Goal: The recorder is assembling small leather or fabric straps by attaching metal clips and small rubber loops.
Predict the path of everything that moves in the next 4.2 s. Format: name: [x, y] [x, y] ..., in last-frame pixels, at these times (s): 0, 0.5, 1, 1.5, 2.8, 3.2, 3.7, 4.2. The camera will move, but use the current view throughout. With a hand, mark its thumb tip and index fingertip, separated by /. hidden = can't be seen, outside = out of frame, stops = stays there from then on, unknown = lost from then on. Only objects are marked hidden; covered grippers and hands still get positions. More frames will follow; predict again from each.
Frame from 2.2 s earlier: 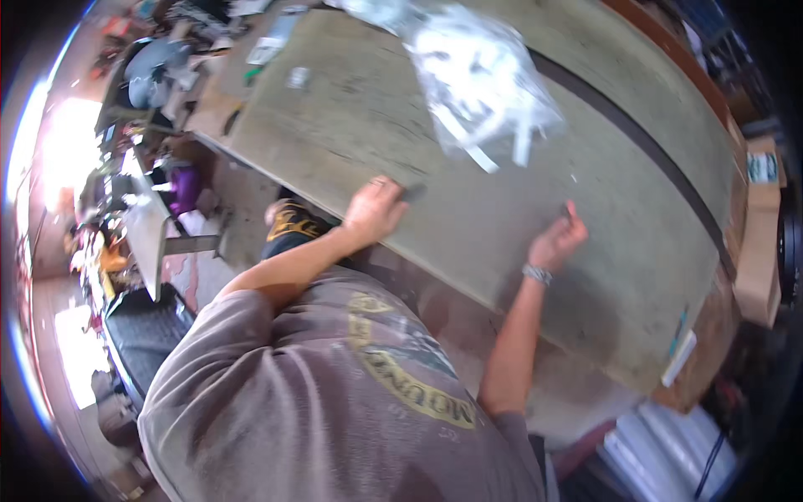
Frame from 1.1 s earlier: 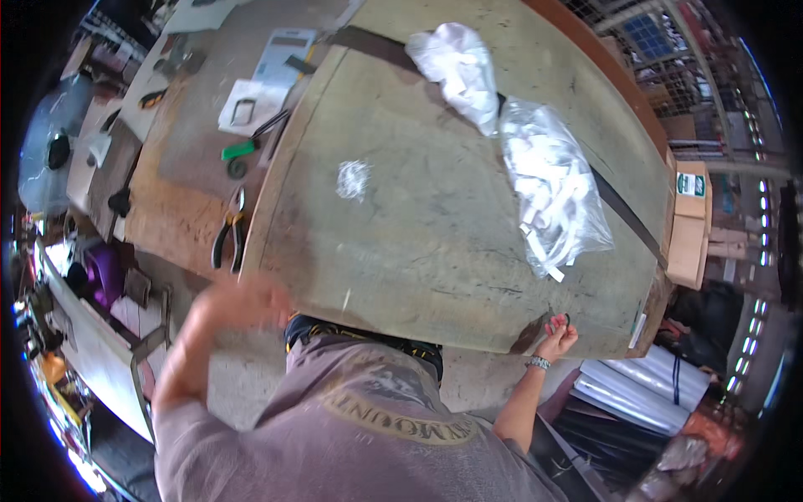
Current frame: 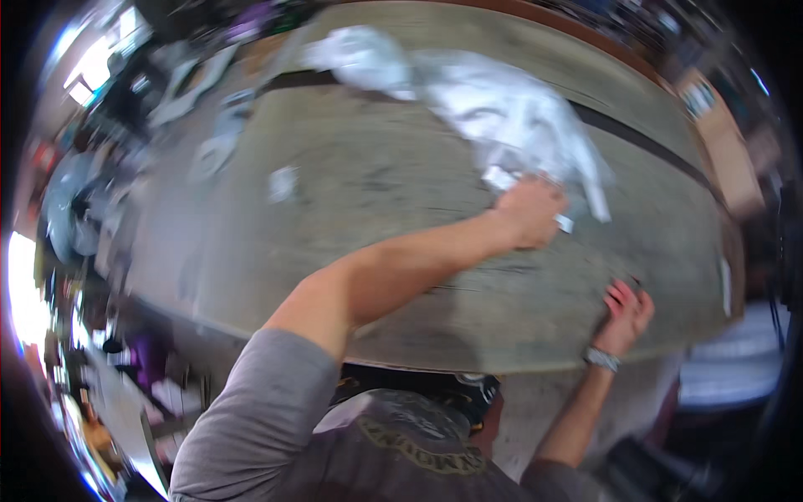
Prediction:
dark green curved thread snips: [634, 282] [651, 263] [651, 261] [638, 262] [644, 263] [653, 289] [678, 368] [673, 343]
white strap with metal clip: [521, 195] [482, 217] [451, 202] [404, 182] [382, 282] [393, 278] stops
left hand: [554, 228]/[553, 203] [483, 234]/[484, 210] [485, 256]/[494, 248] [406, 166]/[408, 162] [414, 232]/[406, 229] [363, 246]/[373, 218] [341, 300]/[359, 260] [355, 303]/[364, 272]
right hand: [631, 294]/[638, 288] [647, 272]/[650, 266] [643, 269]/[650, 260] [635, 272]/[638, 268] [642, 274]/[643, 270] [648, 301]/[654, 293] [668, 378]/[668, 371] [668, 350]/[670, 340]

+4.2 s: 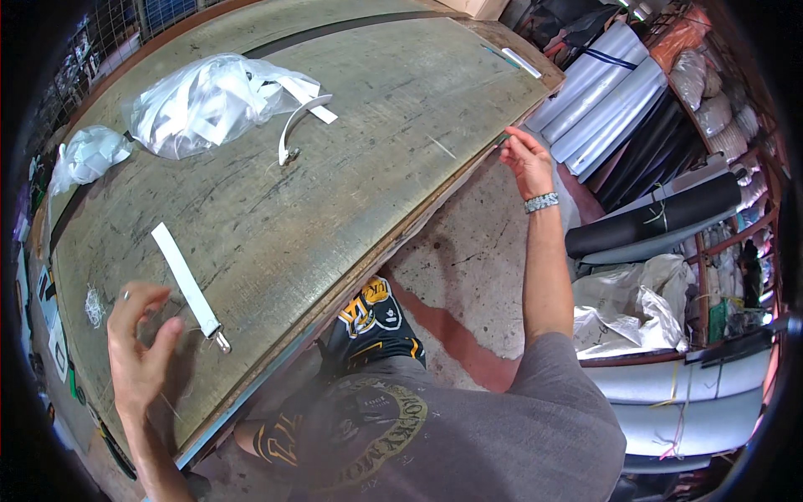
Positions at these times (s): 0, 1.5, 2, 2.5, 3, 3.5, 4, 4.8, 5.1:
dark green curved thread snips: [513, 129] [252, 253] [261, 245] [244, 272] [242, 277] [241, 275] [262, 245] [238, 286] [236, 286]
white strap with metal clip: [188, 285] [203, 285] [206, 281] [213, 275] stops
left hand: [178, 330]/[162, 297] [226, 311]/[220, 293] [231, 304]/[227, 296] [226, 289]/[224, 287] [225, 289]/[223, 286] [224, 288]/[222, 286] [87, 298]/[82, 294] [222, 308]/[220, 303] [222, 306]/[218, 304]
right hand: [513, 137]/[508, 130] [261, 243]/[254, 236] [270, 238]/[263, 229] [253, 264]/[246, 257] [251, 268]/[243, 261] [250, 268]/[243, 259] [271, 237]/[264, 228] [248, 280]/[240, 268] [245, 279]/[238, 269]

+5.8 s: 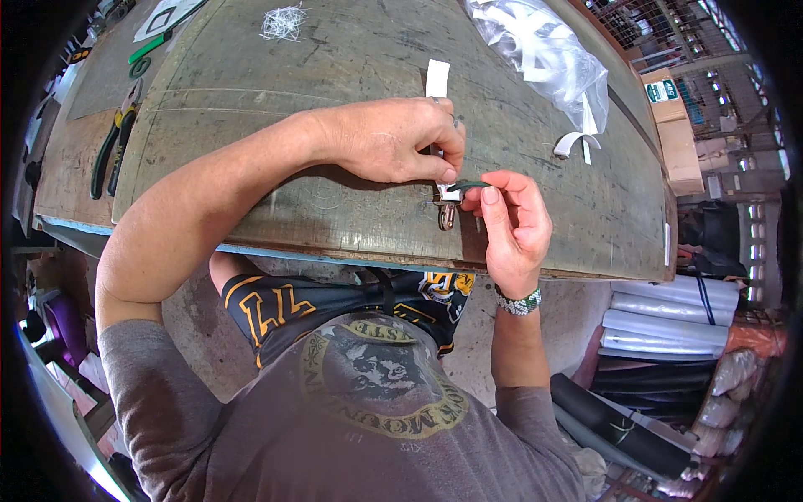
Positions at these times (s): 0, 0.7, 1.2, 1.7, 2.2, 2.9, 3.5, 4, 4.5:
dark green curved thread snips: [469, 184] [554, 182] [561, 189] [562, 190] [564, 191] [555, 200] [517, 206] stops
white strap with metal clip: [437, 145] [435, 142] [424, 138] [443, 153] [462, 153] [464, 156] [468, 159] stops
right hand: [488, 192]/[485, 178] [570, 191]/[568, 179] [574, 200]/[573, 189] unknown

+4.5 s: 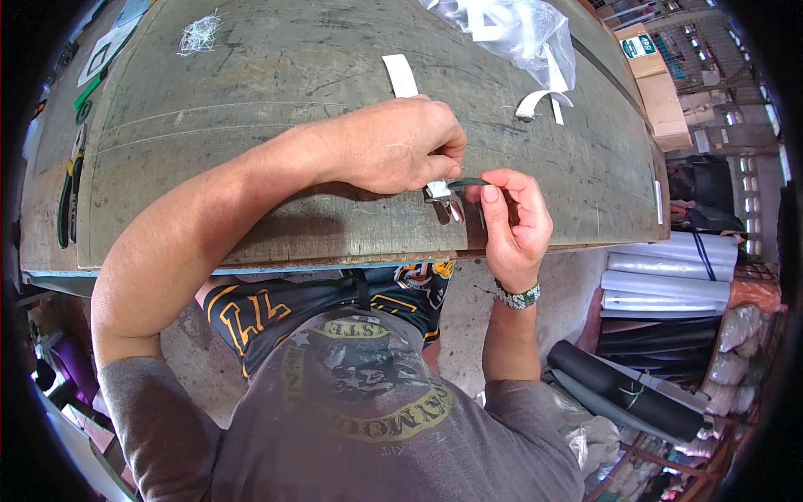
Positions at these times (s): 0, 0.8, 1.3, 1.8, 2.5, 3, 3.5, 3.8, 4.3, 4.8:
dark green curved thread snips: [468, 183] [461, 184] [460, 182] [606, 176] [628, 196] [627, 203] [623, 196] [627, 195] [508, 119] [467, 126]
white strap with metal clip: [422, 138] [420, 139] [420, 139] [410, 139] [519, 99] [593, 126] stops
white strap with metal clip: [542, 94] [542, 94] [542, 94] [542, 94] [542, 94] [542, 94] [546, 86] [488, 102] [446, 176] [389, 186]
left hand: [451, 175]/[436, 167] [454, 172]/[436, 164] [453, 170]/[435, 161] [209, 14]/outside [546, 110]/[550, 102] [566, 98]/[558, 75] [501, 94]/[481, 101] [438, 99]/[424, 131] [404, 181]/[426, 150] [356, 219]/[353, 168]
right hand: [488, 188]/[486, 177] [480, 190]/[477, 176] [479, 189]/[476, 175] [615, 191]/[617, 177] [629, 207]/[629, 203] [628, 214]/[628, 211] [623, 204]/[625, 203] [629, 203]/[630, 201] [533, 141]/[529, 119] [490, 140]/[484, 129]

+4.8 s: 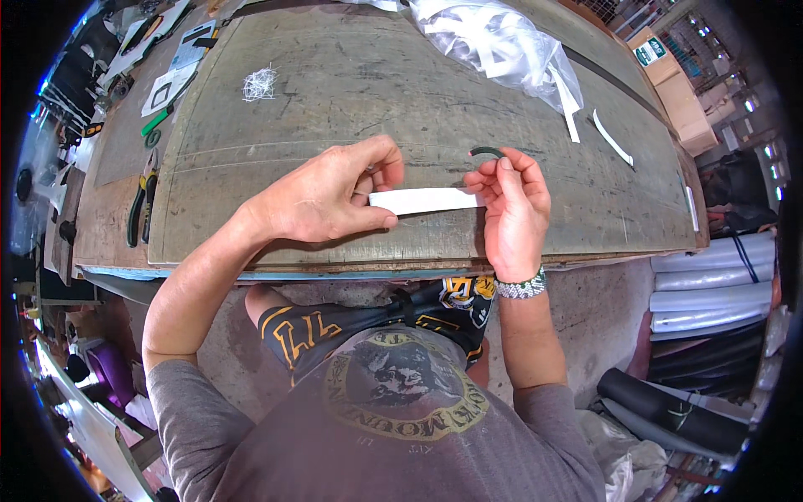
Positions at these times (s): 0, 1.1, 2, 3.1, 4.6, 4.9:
dark green curved thread snips: [487, 152] [465, 163] [435, 177] [431, 180] [455, 179] [456, 181]
white strap with metal clip: [424, 201] [440, 194] [428, 197] [424, 196] [439, 198] [438, 198]
left hand: [399, 228]/[396, 189] [406, 199]/[398, 176] [402, 179]/[400, 175] [406, 175]/[402, 173] [416, 196]/[413, 189] [419, 196]/[416, 189]
right hand: [507, 162]/[502, 153] [488, 169]/[481, 156] [455, 178]/[449, 170] [451, 179]/[447, 173] [477, 180]/[470, 168] [477, 185]/[471, 171]

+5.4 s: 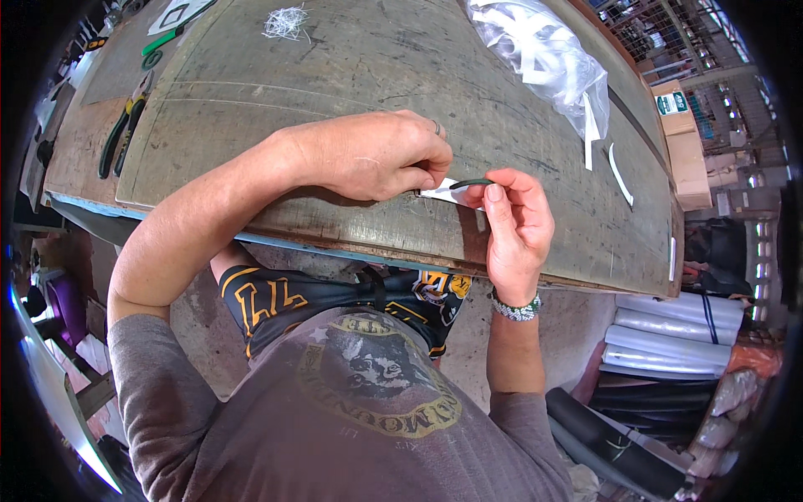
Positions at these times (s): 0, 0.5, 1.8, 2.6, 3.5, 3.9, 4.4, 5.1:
dark green curved thread snips: [472, 183] [452, 188] [496, 172] [495, 190] [463, 180] [456, 179] [452, 181] [472, 175]
white strap with metal clip: [453, 193] [447, 191] [463, 194] [467, 203] stops
left hand: [432, 186]/[429, 177] [434, 185]/[425, 176] [397, 162]/[392, 135] [406, 201]/[410, 193] [424, 175]/[416, 171] [426, 174]/[416, 170] [424, 174]/[415, 170] [340, 48]/[333, 45]
right hand: [495, 190]/[490, 175] [472, 196]/[469, 182] [518, 185]/[515, 168] [514, 198]/[509, 184] [483, 189]/[480, 175] [478, 188]/[474, 175] [473, 187]/[470, 177] [493, 187]/[491, 172]

